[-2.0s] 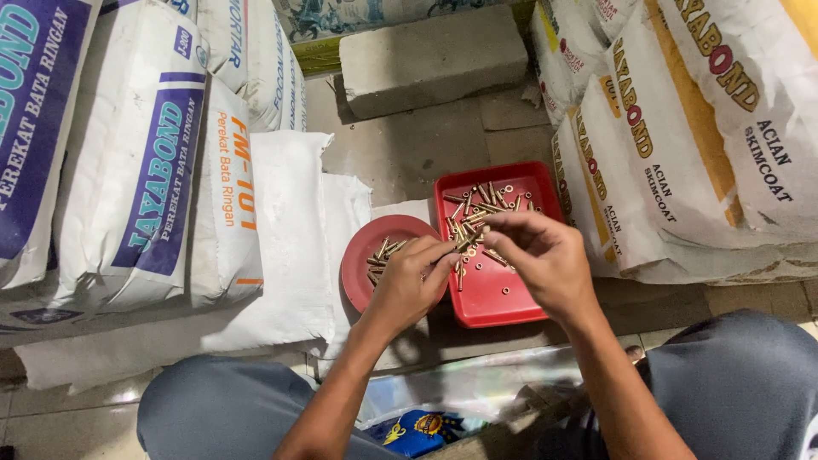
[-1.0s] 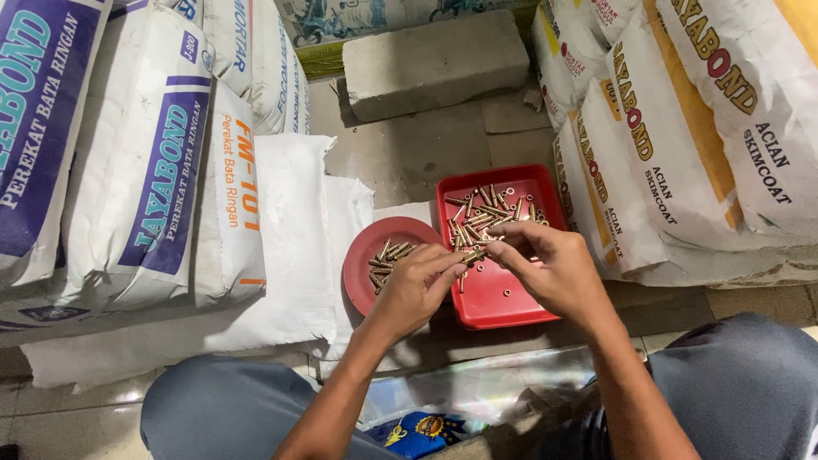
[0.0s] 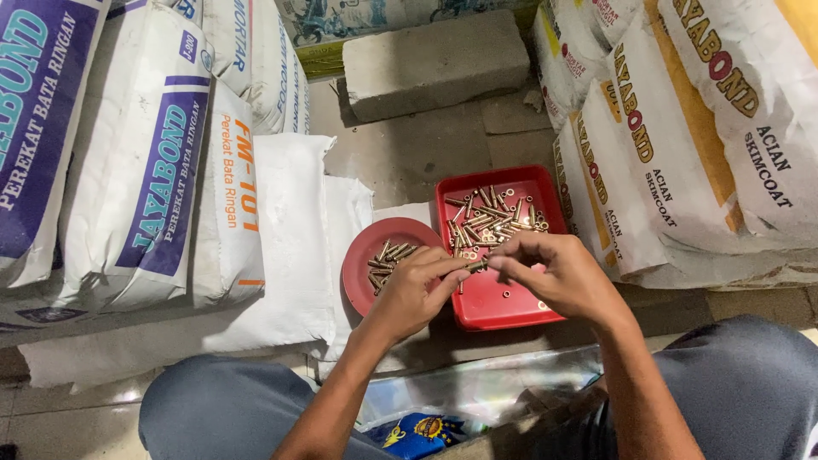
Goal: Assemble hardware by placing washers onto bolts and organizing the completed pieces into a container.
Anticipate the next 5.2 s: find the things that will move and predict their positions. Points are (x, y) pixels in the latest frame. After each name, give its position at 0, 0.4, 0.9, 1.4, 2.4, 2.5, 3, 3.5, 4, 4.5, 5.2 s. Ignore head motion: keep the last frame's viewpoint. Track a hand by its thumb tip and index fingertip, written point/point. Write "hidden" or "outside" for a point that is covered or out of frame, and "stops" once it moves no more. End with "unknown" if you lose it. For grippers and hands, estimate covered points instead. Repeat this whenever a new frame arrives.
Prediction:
brass anchor bolt: (474, 266) (476, 266) (475, 264) (477, 264) (471, 257) (468, 255) (465, 252) (463, 252) (425, 278) hidden hidden
left hand: (463, 273)/(473, 262) (463, 274)/(473, 265) (462, 272)/(470, 262) (465, 272)/(471, 261) (463, 262)/(468, 254) (450, 250)/(456, 269) (450, 252)/(456, 261) (446, 255)/(452, 253) (415, 282)/(420, 284) (409, 278)/(402, 258) (482, 289)/(478, 276)
right hand: (493, 263)/(489, 261) (499, 249)/(499, 270) (494, 261)/(486, 243) (505, 241)/(502, 270) (486, 265)/(482, 250) (487, 262)/(484, 249) (485, 258)/(481, 242) (480, 253)/(475, 244) (431, 273)/(430, 279) (512, 249)/(517, 240) (499, 267)/(502, 268)

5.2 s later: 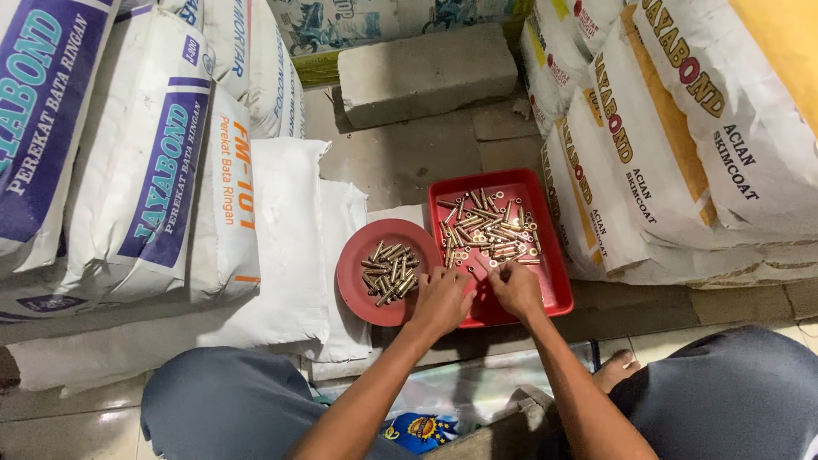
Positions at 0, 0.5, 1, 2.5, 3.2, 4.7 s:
left hand: (473, 296)/(469, 284) (436, 250)/(449, 257) (440, 267)/(442, 258) (475, 292)/(474, 275) (477, 292)/(477, 276) (455, 280)/(463, 262)
right hand: (490, 275)/(493, 276) (464, 254)/(463, 250) (460, 281)/(466, 276) (502, 267)/(517, 250) (504, 260)/(512, 253) (463, 257)/(465, 270)

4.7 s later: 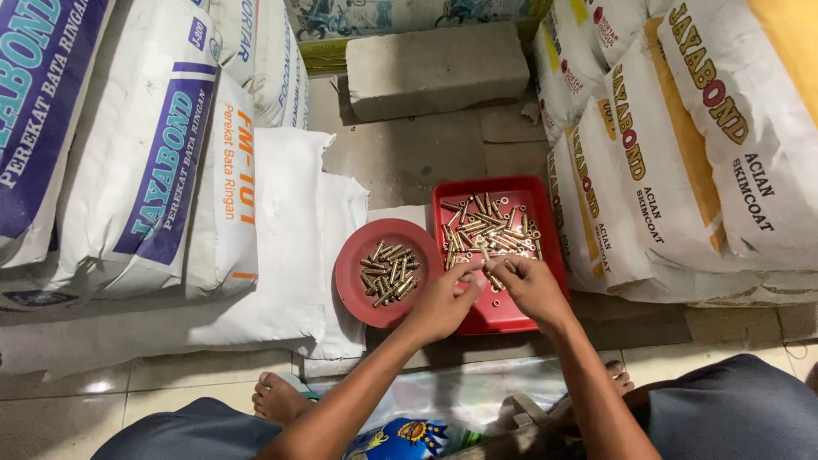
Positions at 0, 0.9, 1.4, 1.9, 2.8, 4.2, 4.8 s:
brass anchor bolt: (487, 259) (479, 293) (458, 310) (460, 303) (456, 278) (458, 285) (456, 287)
left hand: (475, 286)/(482, 267) (478, 278)/(489, 288) (460, 291)/(469, 302) (462, 302)/(468, 304) (456, 285)/(463, 282) (462, 293)/(464, 286) (459, 295)/(459, 287)
right hand: (483, 262)/(484, 275) (503, 274)/(518, 262) (453, 333)/(448, 275) (460, 328)/(461, 274) (466, 291)/(466, 285) (511, 286)/(512, 279) (508, 291)/(512, 282)

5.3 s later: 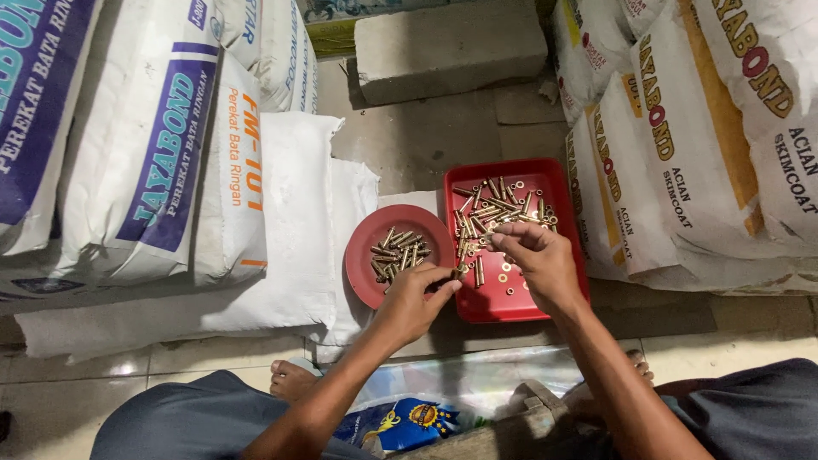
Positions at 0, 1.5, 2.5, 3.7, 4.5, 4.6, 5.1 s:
small brass washer: (492, 236) (502, 261) (479, 242) hidden hidden hidden hidden
right hand: (494, 239)/(495, 228) (500, 268)/(499, 260) (481, 245)/(482, 233) (504, 297)/(507, 287) (484, 267)/(481, 250) (483, 269)/(481, 252) (479, 267)/(476, 256)

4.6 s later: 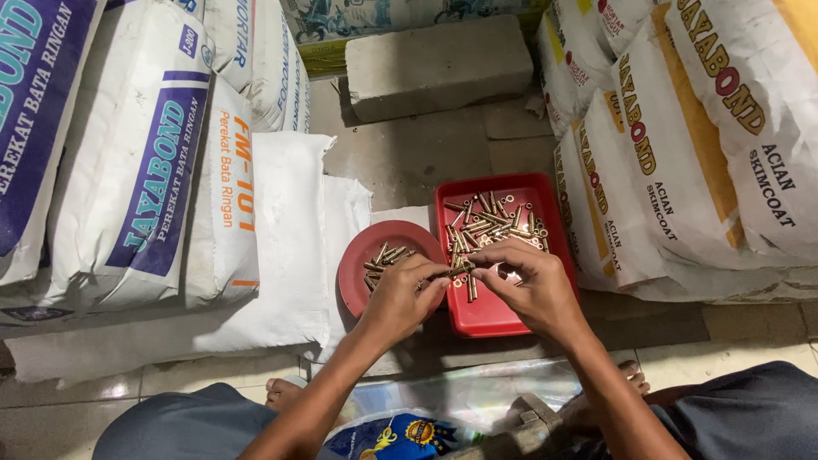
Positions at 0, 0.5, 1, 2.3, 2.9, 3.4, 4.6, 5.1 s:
left hand: (448, 280)/(451, 271) (444, 282)/(449, 272) (444, 283)/(449, 272) (445, 283)/(450, 274) (444, 282)/(451, 273) (443, 283)/(451, 273) (399, 268)/(400, 276) (449, 289)/(449, 273)
right hand: (474, 274)/(472, 258) (470, 272)/(466, 262) (471, 276)/(464, 262) (482, 265)/(482, 276) (490, 255)/(495, 292) (475, 287)/(464, 259) (424, 273)/(422, 270) (463, 288)/(470, 277)

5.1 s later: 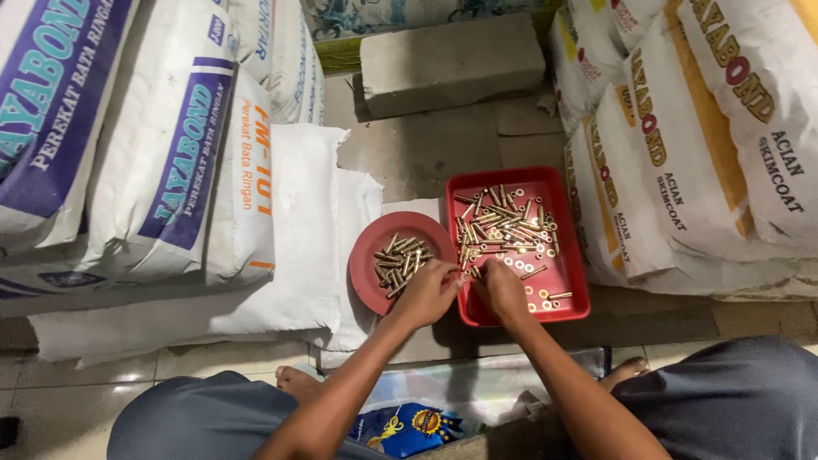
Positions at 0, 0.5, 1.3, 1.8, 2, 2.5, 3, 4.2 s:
brass anchor bolt: hidden hidden (485, 241) (479, 262) (471, 267) (473, 275) (471, 278) (463, 264)
left hand: (460, 285)/(460, 269) (464, 279)/(467, 261) (466, 236)/(471, 228) (480, 276)/(484, 265) (468, 279)/(474, 266) (470, 291)/(471, 281) (470, 290)/(473, 282) (462, 279)/(465, 267)
right hand: (473, 285)/(480, 275) (481, 276)/(490, 279) (500, 252)/(496, 236) (490, 254)/(487, 248) (482, 257)/(476, 251) (526, 294)/(530, 288) (526, 294)/(528, 290) (497, 255)/(497, 245)

